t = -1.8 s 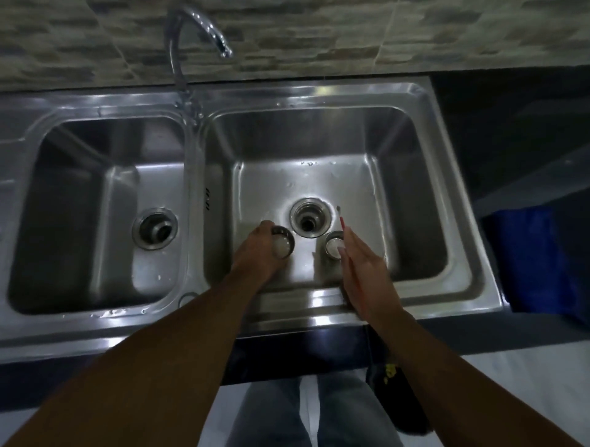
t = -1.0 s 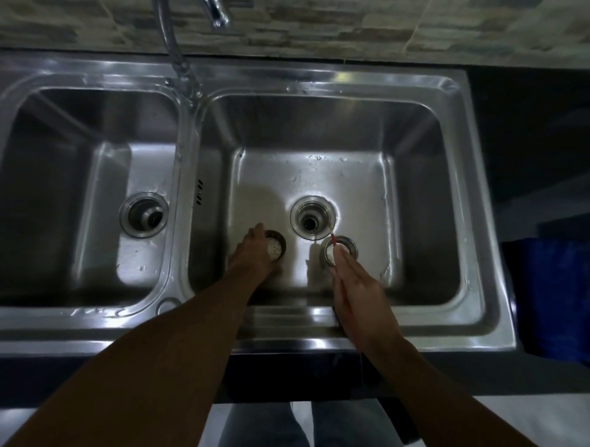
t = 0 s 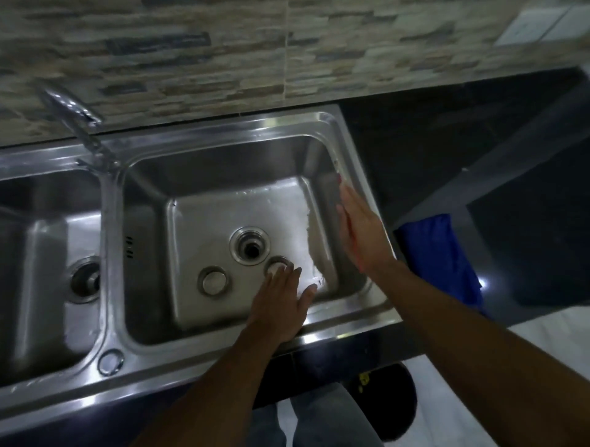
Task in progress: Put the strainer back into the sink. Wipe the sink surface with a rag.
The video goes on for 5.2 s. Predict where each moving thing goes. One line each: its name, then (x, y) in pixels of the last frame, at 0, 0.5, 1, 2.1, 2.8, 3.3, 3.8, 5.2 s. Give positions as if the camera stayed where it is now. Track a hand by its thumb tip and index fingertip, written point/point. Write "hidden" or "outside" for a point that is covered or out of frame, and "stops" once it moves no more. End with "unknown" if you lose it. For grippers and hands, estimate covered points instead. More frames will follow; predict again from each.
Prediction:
thin red-handled brush: (346, 210) (379, 176) (372, 171) (372, 171) (372, 171) (372, 171) (372, 171) hidden
blue rag: (441, 260) (441, 260) (441, 260) (441, 260) (436, 246) (354, 214) (171, 239) (100, 286)
left hand: (311, 285)/(298, 266) (317, 287)/(303, 261) (313, 286)/(302, 259) (404, 246)/(436, 224) (403, 232)/(405, 214) (290, 236)/(285, 210) (106, 307)/(100, 280) (20, 357)/(37, 333)
right hand: (337, 208)/(336, 183) (383, 179)/(369, 148) (384, 183)/(372, 146) (428, 271)/(445, 246) (434, 262)/(450, 233) (368, 250)/(376, 201) (197, 264)/(173, 225) (95, 314)/(73, 289)

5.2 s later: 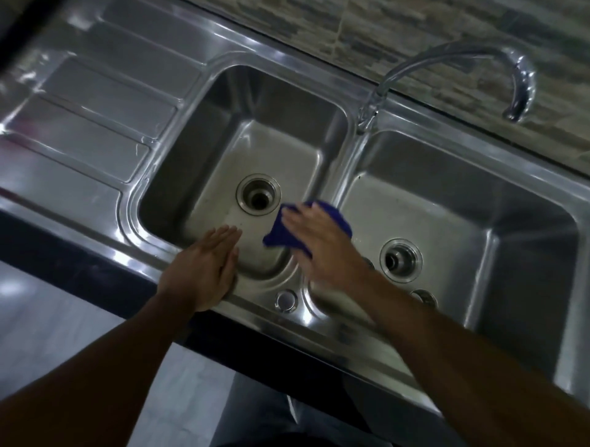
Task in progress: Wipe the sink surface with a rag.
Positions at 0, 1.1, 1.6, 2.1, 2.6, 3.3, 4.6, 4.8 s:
blue rag: (304, 226) (318, 105) (337, 91) (262, 65) (318, 94) (324, 98) (184, 48) (166, 86)
left hand: (237, 250)/(239, 229) (188, 126)/(185, 97) (187, 126)/(186, 100) (186, 126)/(185, 98) (186, 124)/(186, 98) (185, 124)/(185, 97) (127, 127)/(124, 98) (126, 126)/(112, 97)
right hand: (293, 249)/(287, 215) (320, 123)/(334, 86) (329, 114)/(338, 68) (257, 89)/(243, 43) (309, 120)/(312, 76) (313, 129)/(319, 79) (181, 58)/(188, 34) (152, 105)/(160, 79)

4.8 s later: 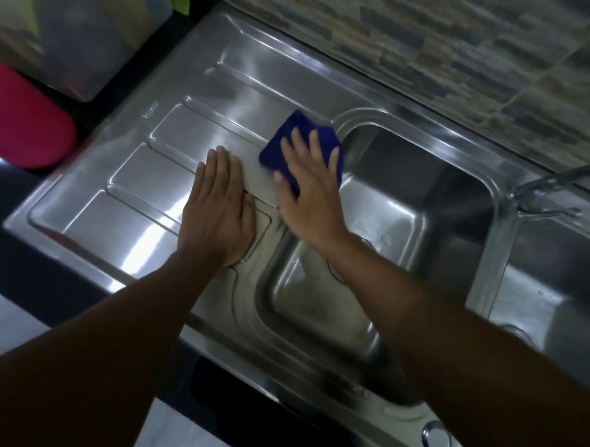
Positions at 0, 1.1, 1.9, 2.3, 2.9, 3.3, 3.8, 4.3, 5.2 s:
blue rag: (300, 149) (273, 203) (338, 380) (423, 410) (316, 361) (399, 382) (381, 205) (343, 193) (347, 196)
left hand: (248, 192)/(233, 155) (201, 268)/(194, 224) (245, 298)/(231, 251) (250, 301)/(235, 250) (251, 296)/(241, 247) (253, 297)/(242, 246) (288, 194)/(285, 159) (288, 189)/(288, 155) (291, 189)/(289, 153)
right hand: (280, 169)/(289, 138) (266, 228)/(255, 207) (335, 398)/(312, 377) outside/(381, 426) (287, 390)/(271, 357) (377, 391)/(360, 373) (390, 199)/(392, 192) (330, 203)/(344, 181) (339, 211)/(343, 188)

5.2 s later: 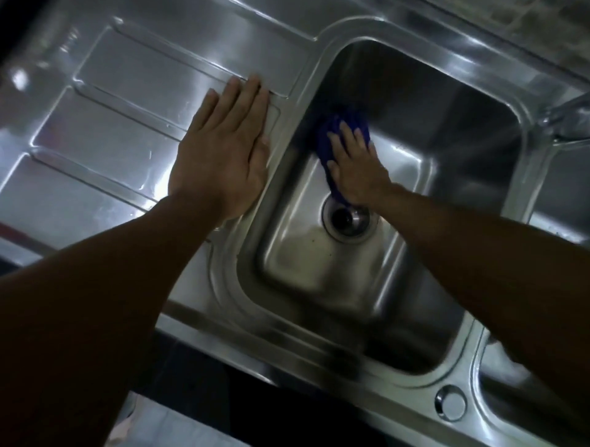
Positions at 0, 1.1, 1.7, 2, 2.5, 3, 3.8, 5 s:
blue rag: (341, 143) (382, 207) (374, 153) (408, 197) (364, 154) (313, 257) (396, 166) (364, 292)
right hand: (333, 161)/(336, 133) (364, 207)/(392, 181) (372, 157)/(383, 135) (385, 206)/(414, 184) (354, 156)/(365, 133) (288, 280)/(277, 254) (383, 174)/(412, 154) (360, 310)/(357, 286)

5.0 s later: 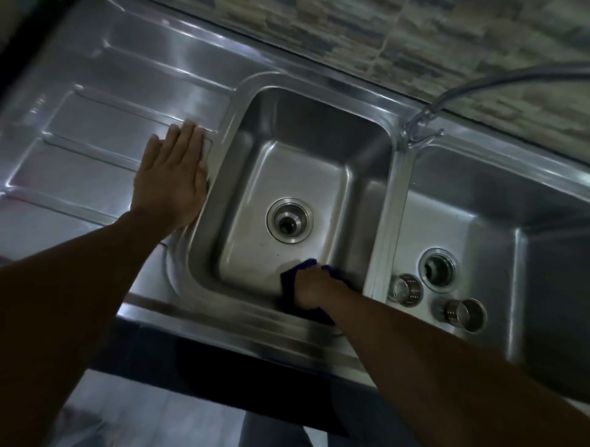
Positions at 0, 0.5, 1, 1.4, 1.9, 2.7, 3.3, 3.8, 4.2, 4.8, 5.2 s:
blue rag: (309, 281) (310, 295) (376, 267) (394, 173) (384, 216) (391, 212) (475, 118) (500, 152) (457, 133) (553, 169) (466, 140)
left hand: (201, 162)/(194, 131) (269, 223)/(263, 188) (338, 311)/(329, 274) (343, 317)/(333, 291) (338, 336)/(329, 303) (345, 324)/(332, 296) (413, 195)/(399, 159) (407, 198)/(395, 161) (418, 198)/(400, 161) (420, 206)/(413, 173) (413, 208)/(415, 171)
right hand: (306, 295)/(303, 278) (315, 311)/(310, 288) (371, 294)/(381, 258) (390, 193)/(403, 169) (381, 240)/(393, 210) (389, 231)/(397, 202) (467, 139)/(479, 114) (503, 175)/(505, 154) (448, 170)/(452, 131) (533, 197)/(548, 167) (463, 178)/(465, 135)

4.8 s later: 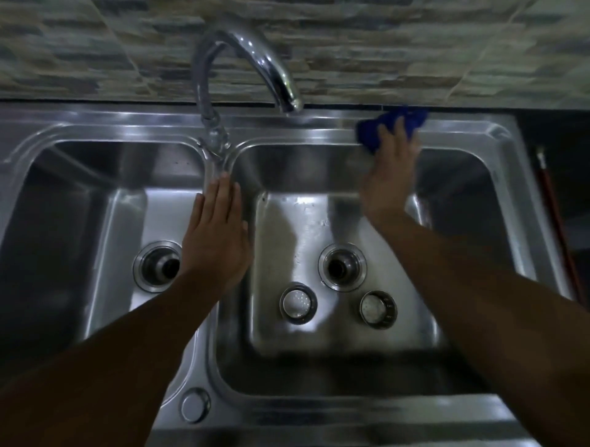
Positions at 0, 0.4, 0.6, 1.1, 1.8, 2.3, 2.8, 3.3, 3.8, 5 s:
blue rag: (389, 129) (283, 129) (369, 128) (274, 131) (462, 133) (477, 137) (481, 147) (499, 218) (539, 374) (458, 388)
left hand: (243, 220)/(231, 185) (242, 224)/(230, 183) (245, 227)/(228, 185) (242, 226)/(229, 182) (342, 214)/(340, 162) (387, 184)/(393, 131) (390, 189)/(394, 132) (394, 260)/(395, 213) (292, 380)/(279, 343) (198, 377)/(203, 330)
right hand: (381, 166)/(387, 129) (304, 168)/(279, 125) (380, 172)/(370, 126) (278, 170)/(257, 122) (457, 174)/(463, 128) (465, 170)/(479, 128) (473, 181)/(493, 135) (497, 247)/(500, 210) (537, 383)/(515, 338) (468, 392)/(461, 377)

